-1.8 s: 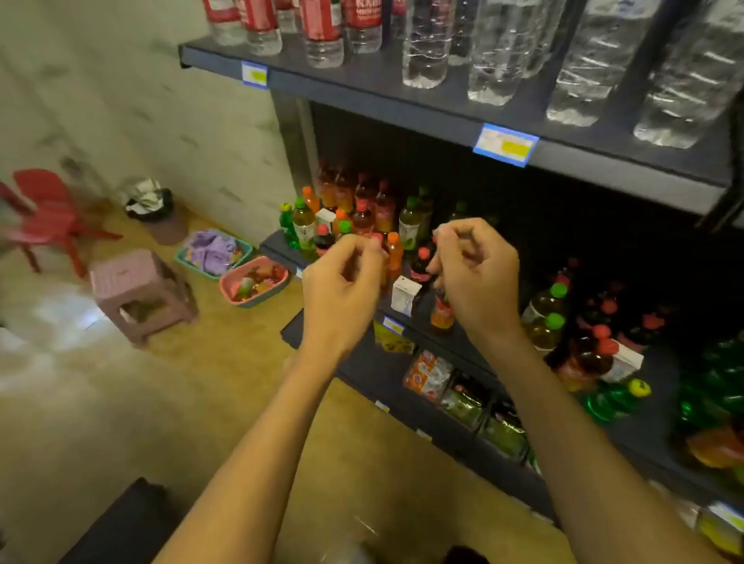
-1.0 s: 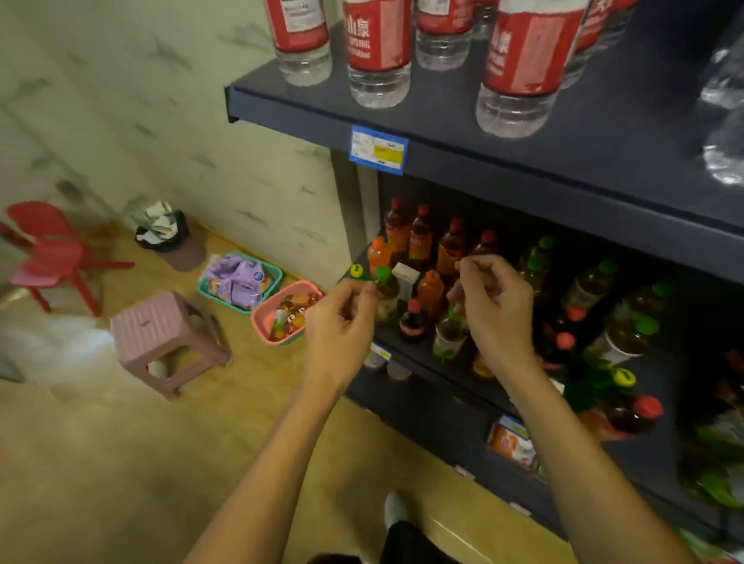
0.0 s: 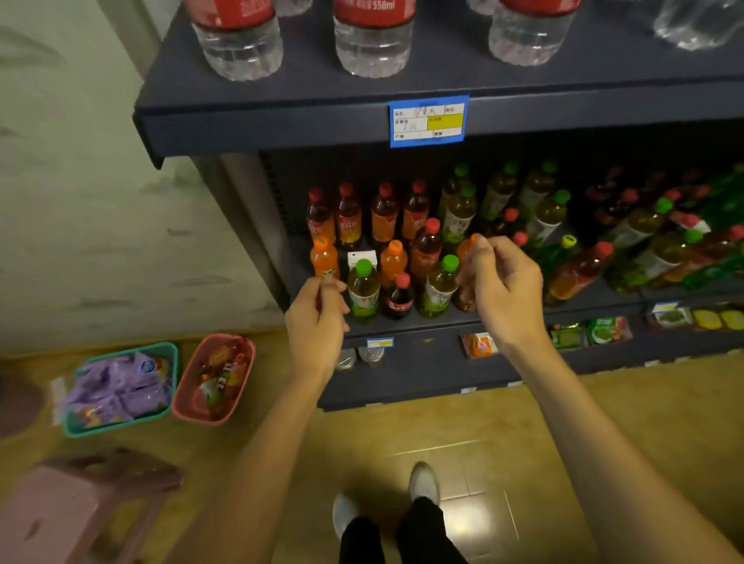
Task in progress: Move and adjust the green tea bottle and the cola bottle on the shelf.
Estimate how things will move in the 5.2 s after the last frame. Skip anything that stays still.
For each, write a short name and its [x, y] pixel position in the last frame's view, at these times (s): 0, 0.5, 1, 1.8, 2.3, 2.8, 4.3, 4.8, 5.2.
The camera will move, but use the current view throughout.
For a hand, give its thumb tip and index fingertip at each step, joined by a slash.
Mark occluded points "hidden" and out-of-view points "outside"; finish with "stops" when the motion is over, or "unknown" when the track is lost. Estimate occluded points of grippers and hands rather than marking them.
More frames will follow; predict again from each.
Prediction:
green tea bottle: [364, 291] [364, 291] [364, 291] [370, 293] [365, 294] [356, 305] [361, 336] [435, 386] [528, 418]
cola bottle: [399, 297] [399, 297] [399, 297] [399, 297] [399, 297] [399, 297] [458, 325] [547, 406] [665, 470]
left hand: [325, 283]/[345, 288] [335, 291]/[343, 281] [348, 288]/[348, 275] [380, 269]/[365, 267] [372, 267]/[358, 268] [350, 260]/[339, 262] [371, 270]/[363, 274] [471, 319]/[466, 327] [592, 370]/[587, 374]
right hand: [480, 240]/[467, 269] [463, 243]/[455, 246] [481, 231]/[470, 231] [487, 260]/[479, 261] [460, 281]/[453, 278] [442, 270]/[434, 269] [504, 256]/[466, 276] [608, 324]/[564, 349] [714, 378]/[678, 407]

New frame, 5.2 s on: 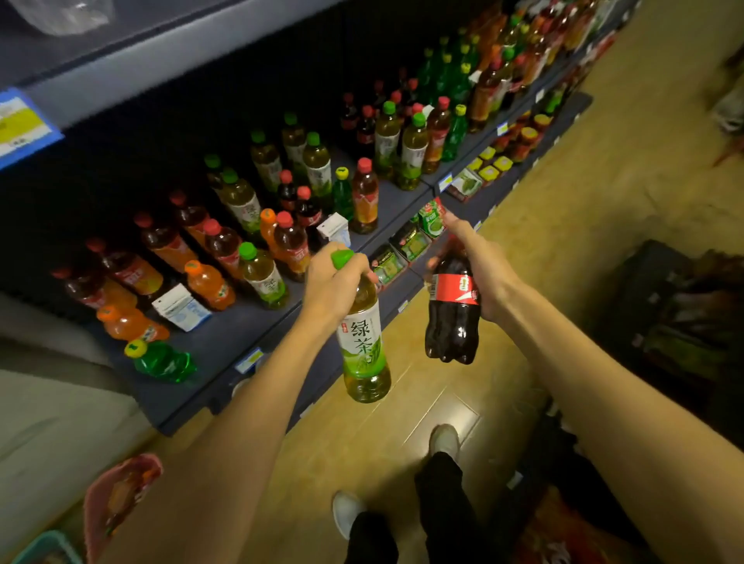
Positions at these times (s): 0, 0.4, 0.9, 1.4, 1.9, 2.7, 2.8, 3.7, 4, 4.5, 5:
green tea bottle: [362, 335] [442, 274] [457, 241] [416, 217] [394, 217] [382, 244] [380, 245] [374, 237] [372, 220] [373, 181] [368, 195]
cola bottle: [453, 302] [529, 237] [531, 197] [488, 166] [457, 158] [418, 166] [416, 168] [411, 179] [427, 177] [471, 162] [475, 166]
red-capped iced tea bottle: [365, 197] [365, 197] [365, 197] [365, 197] [365, 197] [365, 197] [365, 197] [369, 196] [381, 192] [427, 176] [433, 177]
left hand: [371, 267]/[365, 273] [457, 210]/[449, 214] [463, 182]/[461, 184] [412, 158]/[414, 168] [382, 162]/[388, 167] [352, 201]/[359, 202] [351, 201]/[354, 207] [346, 196]/[340, 200] [348, 181]/[340, 185] [370, 151]/[363, 155] [363, 176]/[357, 171]
right hand: [435, 218]/[435, 253] [518, 171]/[518, 194] [509, 151]/[518, 161] [468, 135]/[468, 138] [425, 132]/[435, 135] [374, 154]/[372, 150] [372, 157]/[367, 152] [366, 171]/[362, 167] [384, 167]/[379, 163] [426, 152]/[423, 148] [435, 157]/[433, 152]

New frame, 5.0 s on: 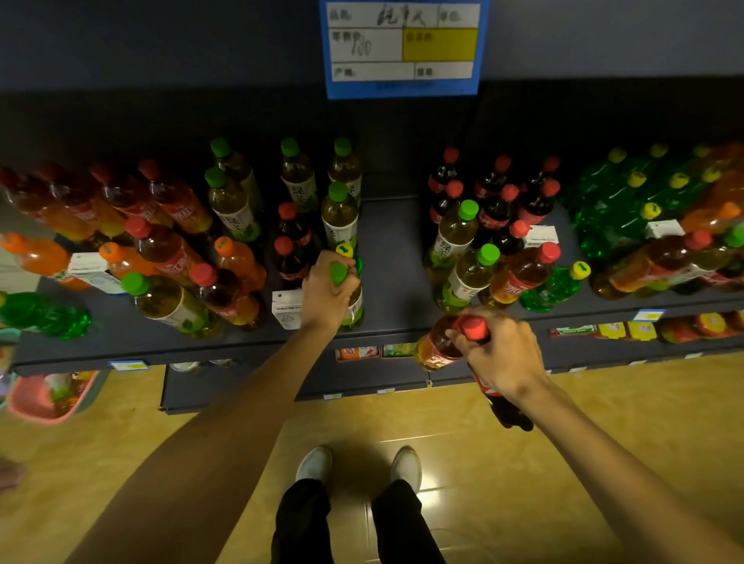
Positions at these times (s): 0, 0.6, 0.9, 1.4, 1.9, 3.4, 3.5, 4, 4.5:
cola bottle: [494, 390] [484, 386] [469, 392] [321, 425] [160, 412] [158, 396] [162, 395] [203, 391] [235, 393]
red-capped iced tea bottle: [442, 344] [424, 346] [402, 371] [232, 408] [21, 380] [51, 316] stops
left hand: [350, 280]/[350, 268] [367, 287]/[341, 254] [356, 336]/[330, 302] [292, 400]/[245, 351] [86, 389]/[47, 352] [95, 355]/[68, 350] [107, 361]/[85, 356] [133, 308]/[116, 293] [161, 274]/[157, 267]
right hand: [449, 331]/[458, 320] [433, 328]/[440, 318] [399, 342]/[403, 324] [222, 391]/[230, 367] [119, 341]/[131, 331] [173, 332]/[161, 345] [177, 331]/[164, 343] [219, 327]/[207, 337] [255, 329]/[236, 342]

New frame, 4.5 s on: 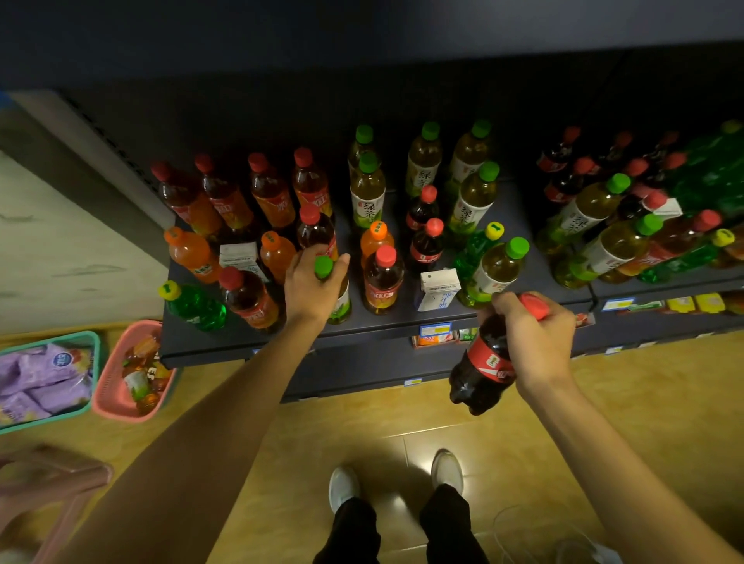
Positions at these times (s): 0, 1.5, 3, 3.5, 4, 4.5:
cola bottle: [491, 359] [462, 367] outside outside outside outside
green tea bottle: [334, 291] [312, 322] outside outside outside outside
left hand: [344, 257]/[331, 251] [312, 277]/[311, 282] outside outside outside outside
right hand: [494, 299]/[490, 310] [470, 292]/[471, 309] outside outside outside outside

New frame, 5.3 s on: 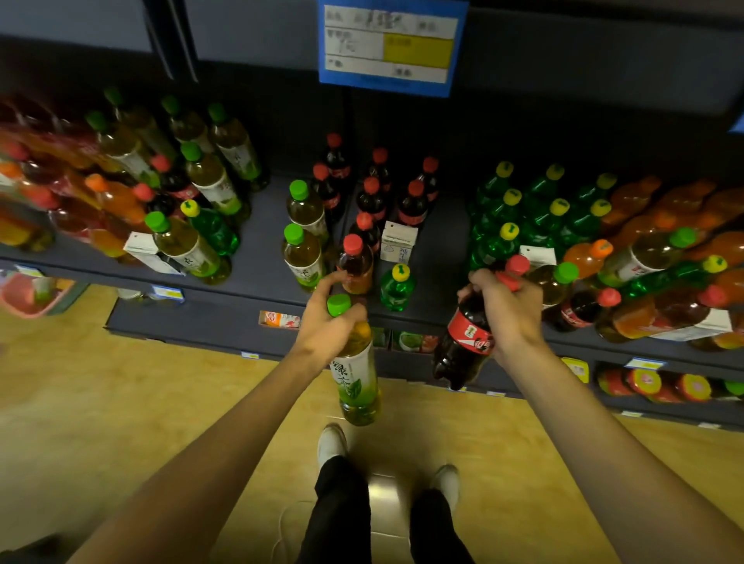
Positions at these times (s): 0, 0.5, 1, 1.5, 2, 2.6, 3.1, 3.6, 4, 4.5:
cola bottle: [470, 335] [410, 332] [417, 330] [453, 344] [426, 334] [348, 284] [349, 272] [356, 267] stops
green tea bottle: [353, 366] [288, 361] [319, 335] [349, 317] [332, 344] [253, 403] [241, 405] [241, 402] [283, 435] [331, 439]
red-capped iced tea bottle: [356, 265] [356, 265] [356, 265] [357, 242] [341, 266] [281, 317] [278, 324] [292, 319] [347, 314] [437, 308]
left hand: [360, 309]/[352, 274] [286, 305]/[276, 270] [339, 285]/[322, 234] [382, 266]/[368, 241] [356, 286]/[349, 264] [275, 344]/[275, 314] [261, 351]/[265, 323] [273, 352]/[287, 317] [315, 380]/[338, 300] [313, 350]/[324, 360]
right hand: [469, 275]/[464, 288] [408, 272]/[401, 280] [419, 269]/[412, 281] [463, 280]/[461, 291] [418, 280]/[419, 291] [324, 257]/[344, 268] [342, 260]/[355, 251] [309, 347]/[303, 280] [320, 351]/[333, 305] [420, 317]/[412, 291]

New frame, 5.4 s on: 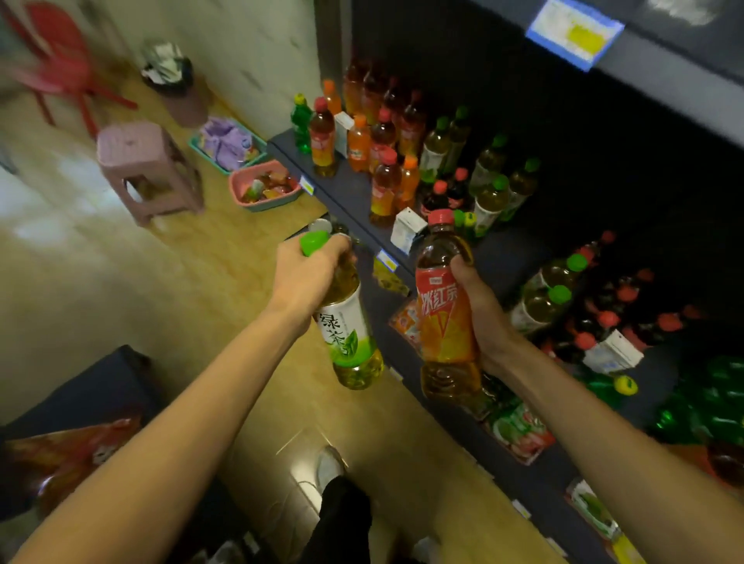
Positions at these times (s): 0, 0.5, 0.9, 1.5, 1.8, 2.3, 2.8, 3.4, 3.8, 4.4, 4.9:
green tea bottle: [344, 319] [248, 226] [260, 156] [259, 115] [243, 105] [241, 112] [261, 116] [255, 111] [269, 121] [282, 150] [309, 191]
red-capped iced tea bottle: [446, 312] [347, 234] [355, 167] [333, 157] [317, 152] [345, 146] [352, 150] [348, 141] stops
left hand: [345, 246]/[350, 255] [251, 164]/[254, 173] [261, 104]/[266, 114] [285, 77]/[282, 83] [272, 72]/[273, 78] [269, 85]/[268, 90] [286, 85]/[285, 94] [287, 83]/[283, 84] [298, 74]/[298, 83] [329, 105]/[319, 122] [340, 121]/[342, 145]
right hand: [444, 257]/[419, 282] [336, 182]/[329, 224] [357, 125]/[340, 163] [333, 130]/[351, 155] [320, 143]/[335, 146] [331, 149]/[364, 146] [342, 158]/[370, 144] [328, 155]/[357, 147] [286, 118]/[310, 127] [274, 132]/[306, 159] [308, 171]/[329, 194]

